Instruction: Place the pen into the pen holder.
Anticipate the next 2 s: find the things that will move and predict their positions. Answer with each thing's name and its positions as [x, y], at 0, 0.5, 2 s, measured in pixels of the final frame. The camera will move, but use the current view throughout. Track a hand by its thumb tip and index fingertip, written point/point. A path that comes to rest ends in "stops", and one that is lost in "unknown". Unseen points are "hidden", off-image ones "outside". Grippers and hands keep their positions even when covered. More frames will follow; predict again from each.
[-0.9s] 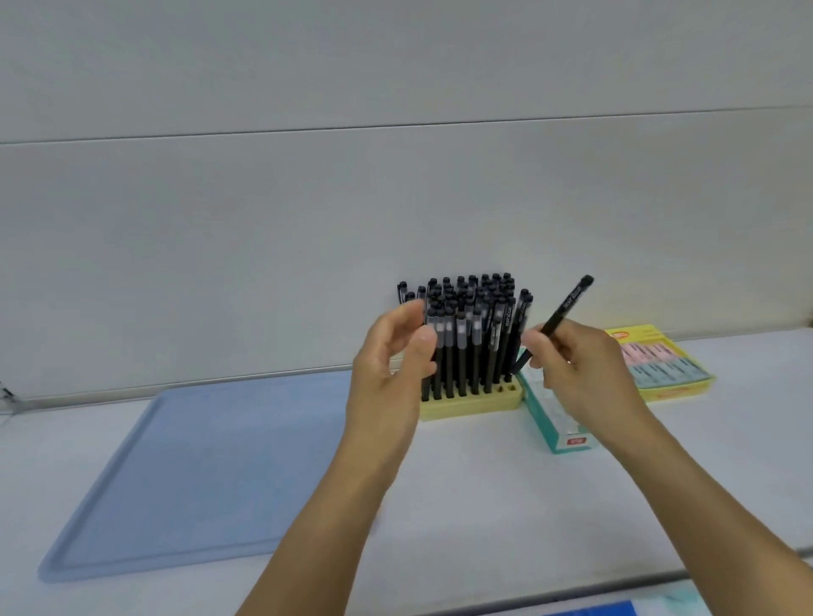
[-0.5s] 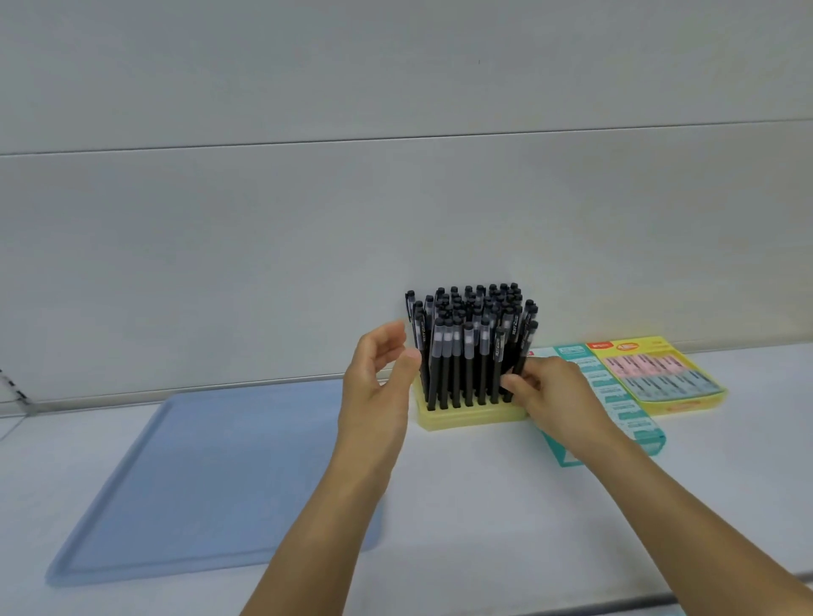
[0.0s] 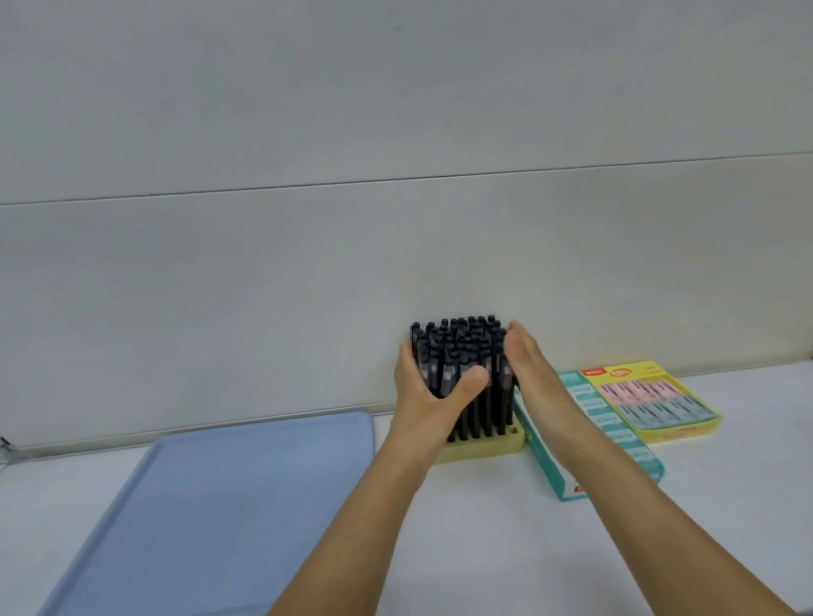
left hand: [491, 368]/[415, 327] [488, 399]/[413, 336] [460, 441]/[438, 392]
right hand: [515, 328]/[515, 312] [501, 335]/[504, 312] [643, 419]/[656, 406]

